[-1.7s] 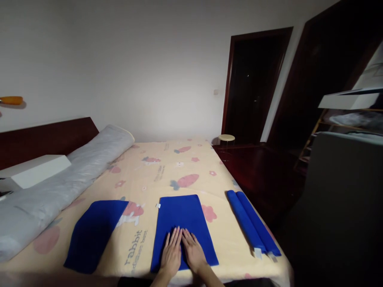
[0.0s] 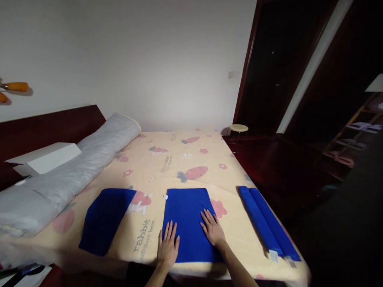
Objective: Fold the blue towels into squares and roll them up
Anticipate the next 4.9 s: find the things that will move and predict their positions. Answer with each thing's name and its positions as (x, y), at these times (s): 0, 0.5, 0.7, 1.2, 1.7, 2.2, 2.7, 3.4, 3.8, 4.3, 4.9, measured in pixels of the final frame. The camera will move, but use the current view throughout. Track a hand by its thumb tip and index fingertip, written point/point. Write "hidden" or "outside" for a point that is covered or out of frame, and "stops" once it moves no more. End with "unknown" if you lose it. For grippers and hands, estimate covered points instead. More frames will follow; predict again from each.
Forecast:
blue towel: (190, 222) (189, 221) (189, 222) (189, 223) (190, 219) (189, 219) (189, 215) stops
left hand: (177, 237)/(176, 223) (198, 229)/(199, 216) (195, 227)/(195, 214) (177, 221)/(175, 210) (177, 221)/(176, 211) (176, 221)/(176, 210) (186, 205)/(186, 196) (175, 197)/(172, 191) (182, 197)/(182, 190) (174, 197)/(170, 190) (186, 201)/(187, 193)
right hand: (200, 223)/(200, 212) (201, 224)/(200, 213) (201, 224)/(200, 212) (199, 223)/(200, 212) (182, 222)/(181, 211) (200, 210)/(201, 201) (186, 211)/(183, 201) (199, 196)/(204, 190) (187, 202)/(186, 193) (200, 196)/(205, 190) (189, 203)/(189, 195)

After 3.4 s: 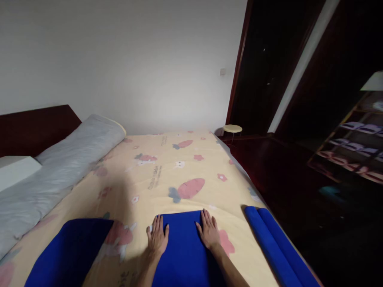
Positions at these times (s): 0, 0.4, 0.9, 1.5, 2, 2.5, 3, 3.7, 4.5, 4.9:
blue towel: (184, 253) (183, 250) (185, 252) (185, 250) (187, 252) (185, 251) (186, 268) (186, 268) (186, 268) (185, 264)
left hand: (166, 226)/(162, 216) (174, 225)/(175, 213) (164, 225)/(160, 214) (180, 231)/(181, 218) (168, 228)/(164, 216) (189, 275)/(192, 256) outside/(171, 282) outside outside outside
right hand: (196, 222)/(201, 211) (181, 233)/(180, 218) (197, 221)/(203, 210) (184, 233)/(183, 220) (200, 223)/(205, 211) (192, 272)/(186, 253) outside/(207, 283) outside outside outside

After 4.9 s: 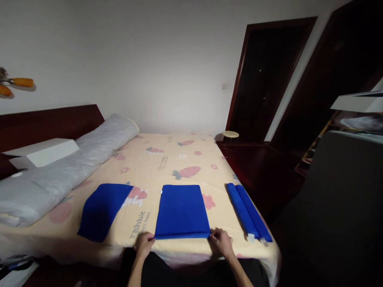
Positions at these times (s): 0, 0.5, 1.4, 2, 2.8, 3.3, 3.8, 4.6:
left hand: (152, 239)/(155, 238) (156, 236)/(159, 232) (183, 237)/(187, 228) (171, 239)/(170, 225) (168, 236)/(170, 226) (180, 242)/(185, 235) (163, 240)/(166, 228) (156, 239)/(162, 235)
right hand: (212, 234)/(212, 236) (212, 234)/(207, 231) (202, 233)/(206, 232) (203, 233)/(205, 232) (190, 246)/(185, 234) (191, 246)/(186, 233) (204, 242)/(199, 229) (208, 239)/(202, 236)

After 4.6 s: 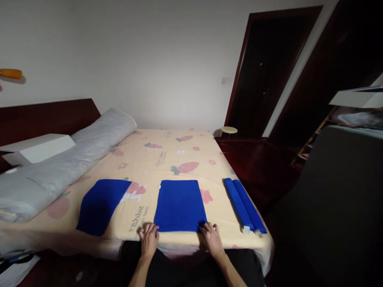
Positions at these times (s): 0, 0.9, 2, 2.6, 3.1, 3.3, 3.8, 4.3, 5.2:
left hand: (154, 233)/(160, 229) (157, 223)/(155, 218) (173, 223)/(176, 224) (164, 225)/(170, 215) (172, 226)/(178, 218) (172, 224)/(174, 214) (170, 225)/(178, 214) (168, 221)/(174, 209) (171, 219)/(178, 209)
right hand: (205, 232)/(199, 229) (202, 225)/(199, 222) (188, 226)/(183, 221) (191, 225)/(188, 215) (177, 229)/(173, 219) (185, 224)/(182, 216) (177, 227)/(174, 217) (190, 217)/(191, 209) (189, 217)/(187, 208)

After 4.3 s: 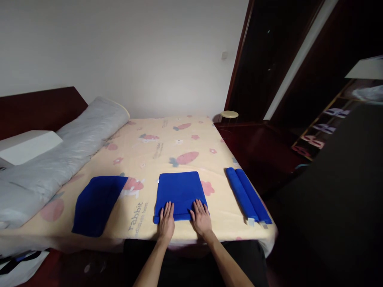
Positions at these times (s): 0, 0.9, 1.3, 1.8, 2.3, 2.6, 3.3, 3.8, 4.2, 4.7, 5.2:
left hand: (169, 216)/(174, 204) (172, 214)/(179, 203) (167, 212)/(167, 202) (177, 214)/(182, 204) (160, 212)/(156, 203) (162, 216)/(164, 210) (162, 224)/(168, 221) (159, 225)/(162, 222) (155, 222)/(156, 226) (160, 221)/(164, 218) (180, 224)/(182, 212)
right hand: (191, 211)/(192, 202) (190, 211)/(188, 202) (193, 210)/(192, 201) (182, 217)/(178, 206) (202, 209)/(201, 200) (203, 215)/(198, 207) (201, 219)/(197, 218) (204, 218)/(200, 214) (208, 216)/(205, 213) (201, 218)/(198, 216) (185, 223)/(180, 215)

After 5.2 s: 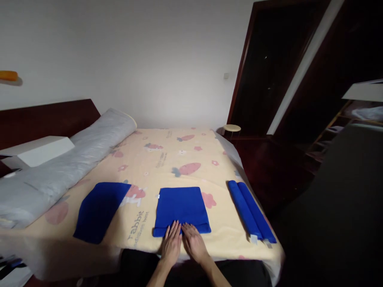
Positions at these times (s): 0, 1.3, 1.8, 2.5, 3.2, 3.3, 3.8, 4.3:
left hand: (179, 237)/(181, 224) (174, 227)/(182, 214) (163, 220)/(164, 211) (166, 217)/(166, 209) (165, 217)/(163, 208) (163, 217)/(161, 208) (166, 215)/(167, 208) (175, 219)/(179, 212)
right hand: (185, 236)/(180, 226) (181, 229)/(177, 218) (193, 217)/(195, 209) (197, 214)/(200, 206) (193, 215)/(194, 206) (194, 215)/(197, 206) (185, 218)/(183, 210) (185, 218)/(182, 209)

